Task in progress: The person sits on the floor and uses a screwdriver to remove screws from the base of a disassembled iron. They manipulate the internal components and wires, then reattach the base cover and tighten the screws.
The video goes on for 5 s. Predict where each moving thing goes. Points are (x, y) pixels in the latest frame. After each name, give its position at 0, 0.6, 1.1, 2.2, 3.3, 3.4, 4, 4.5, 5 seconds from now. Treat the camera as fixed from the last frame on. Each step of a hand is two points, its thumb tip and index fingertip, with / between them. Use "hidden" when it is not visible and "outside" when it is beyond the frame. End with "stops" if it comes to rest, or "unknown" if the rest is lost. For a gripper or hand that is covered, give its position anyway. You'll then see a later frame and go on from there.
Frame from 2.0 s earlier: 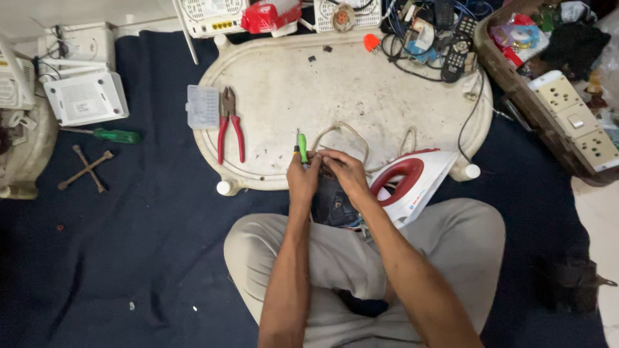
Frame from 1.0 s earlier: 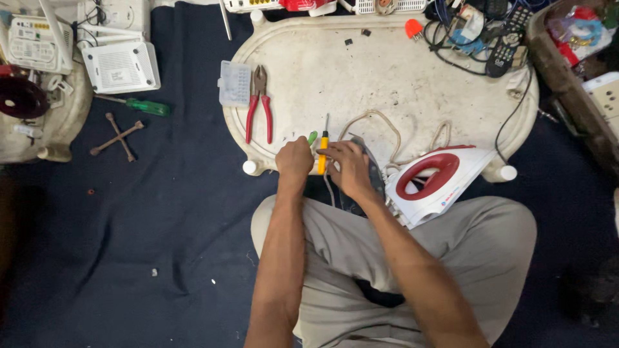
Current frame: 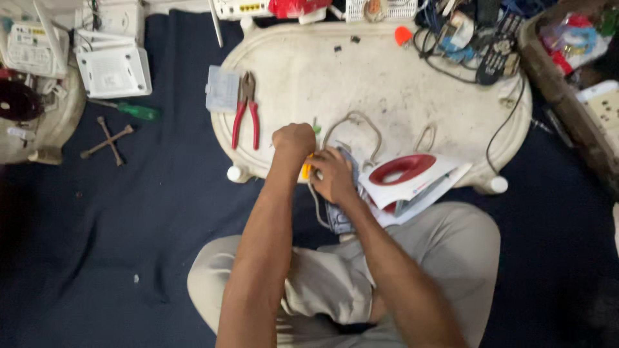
green-handled tester screwdriver: (316, 130) (321, 106) (302, 127) (311, 130) (362, 136) (363, 132) (386, 134) (359, 144) (357, 144)
dark grey iron base cover: (343, 198) (338, 192) (330, 201) (317, 196) (329, 194) (330, 193) (320, 175) (317, 162) (317, 163)
left hand: (311, 141)/(307, 137) (320, 123)/(317, 124) (300, 141)/(294, 138) (306, 145)/(303, 131) (327, 177)/(306, 168) (326, 178)/(308, 171) (317, 159)/(312, 160) (312, 146)/(306, 137) (311, 148)/(307, 130)
right hand: (313, 174)/(307, 161) (303, 166)/(308, 157) (307, 169)/(310, 150) (311, 150)/(307, 136) (352, 139)/(352, 136) (353, 138)/(352, 134) (391, 133)/(384, 122) (346, 145)/(345, 152) (343, 152)/(343, 152)

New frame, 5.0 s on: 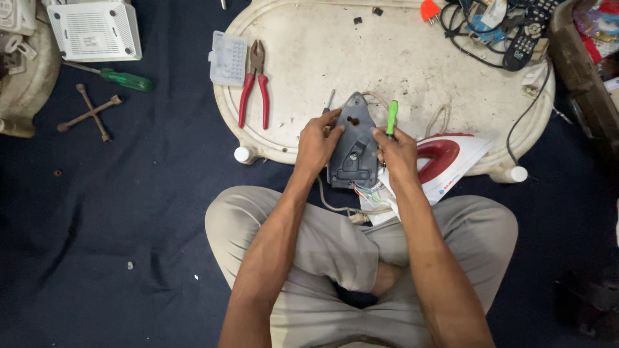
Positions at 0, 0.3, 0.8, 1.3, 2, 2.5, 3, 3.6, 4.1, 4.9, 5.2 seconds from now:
green-handled tester screwdriver: (391, 125) (392, 123) (401, 123) (425, 119) (444, 122) (406, 131) (398, 173) (367, 128) (376, 133) (398, 137) (405, 144)
dark grey iron base cover: (354, 143) (354, 140) (359, 143) (366, 146) (376, 182) (371, 211) stops
metal iron soleplate with wiring: hidden hidden (343, 130) (343, 130) (343, 130) (343, 130) (343, 129) (338, 127) (342, 128) (353, 117) (345, 122)
left hand: (343, 127)/(339, 108) (342, 132)/(338, 110) (354, 133)/(348, 129) (359, 136)/(354, 141) (384, 182)/(376, 181) (347, 143)/(343, 142) (340, 139)/(319, 129) (337, 141)/(325, 145) (324, 126)/(322, 133) (326, 115)/(337, 118) (318, 111)/(335, 114)
right hand: (375, 132)/(375, 133) (377, 130)/(376, 132) (386, 126)/(385, 136) (416, 114)/(399, 120) (432, 110)/(411, 109) (388, 132)/(386, 138) (385, 162)/(384, 156) (355, 119)/(363, 116) (362, 125)/(369, 123) (381, 120)/(384, 114) (396, 120)/(381, 113)

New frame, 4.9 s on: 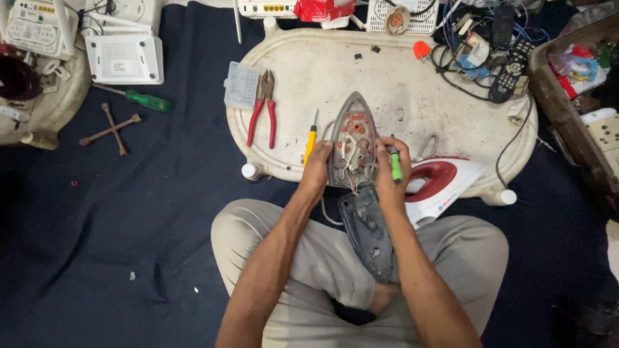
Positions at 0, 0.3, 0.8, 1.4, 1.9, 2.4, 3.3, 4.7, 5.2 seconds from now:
green-handled tester screwdriver: (396, 163) (402, 170) (399, 166) (394, 167) (395, 169) (393, 171) (379, 154) (352, 128) (352, 128)
metal iron soleplate with wiring: (353, 143) (346, 148) (341, 148) (342, 147) (342, 147) (342, 149) (344, 163) (347, 171) (347, 171)
left hand: (328, 141)/(338, 144) (321, 137)/(337, 141) (316, 135)/(331, 137) (316, 135)/(333, 136) (317, 136)/(333, 140) (318, 136)/(334, 139) (330, 149)/(324, 149) (350, 130)/(352, 112) (350, 130)/(352, 113)
right hand: (380, 147)/(382, 142) (393, 148)/(379, 141) (395, 154)/(383, 155) (387, 152)/(377, 156) (388, 152)/(377, 155) (384, 151)/(372, 157) (359, 150)/(365, 152) (358, 152)/(359, 146) (356, 152)/(357, 148)

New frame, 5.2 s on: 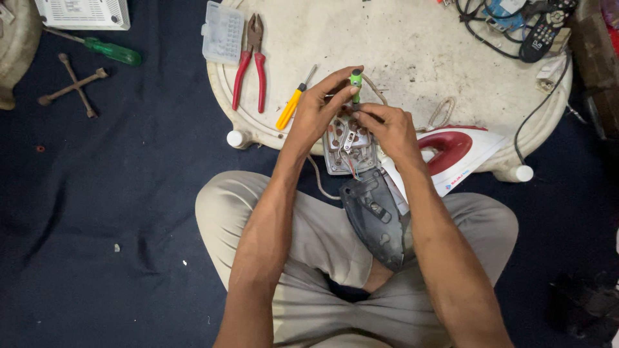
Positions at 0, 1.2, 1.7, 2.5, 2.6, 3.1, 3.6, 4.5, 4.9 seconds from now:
green-handled tester screwdriver: (355, 88) (357, 101) hidden hidden hidden (357, 104) (365, 101) (364, 105) (368, 109)
left hand: (353, 90)/(356, 69) (366, 106)/(363, 87) (369, 111)/(374, 89) (366, 107)/(372, 84) (366, 107)/(369, 85) (367, 107)/(363, 91) (367, 107)/(374, 87) (374, 108)/(374, 90) (376, 112)/(383, 91)

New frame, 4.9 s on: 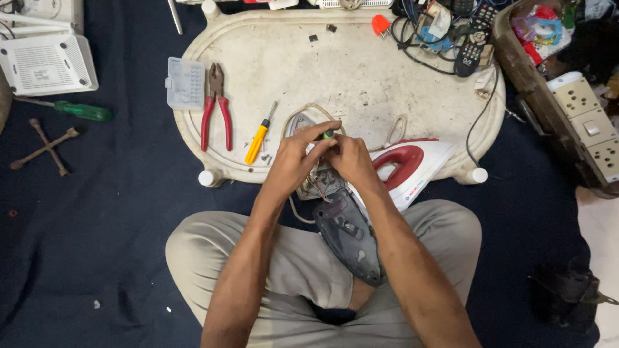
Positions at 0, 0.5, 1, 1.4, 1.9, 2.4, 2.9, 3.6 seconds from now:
metal iron soleplate with wiring: (317, 167) (320, 169) (320, 169) (320, 169) (320, 169) (320, 169) (316, 170) (306, 161)
left hand: (331, 140)/(334, 120) (328, 140)/(326, 124) (328, 136)/(323, 121) (326, 138)/(319, 123) (333, 145)/(336, 123) (327, 142)/(326, 125) (354, 112)/(348, 131) (321, 115)/(331, 127)
right hand: (329, 146)/(332, 144) (325, 145)/(327, 126) (326, 145)/(327, 132) (325, 145)/(324, 132) (330, 146)/(327, 135) (325, 150)/(325, 141) (328, 152)/(331, 150) (329, 151)/(332, 149)

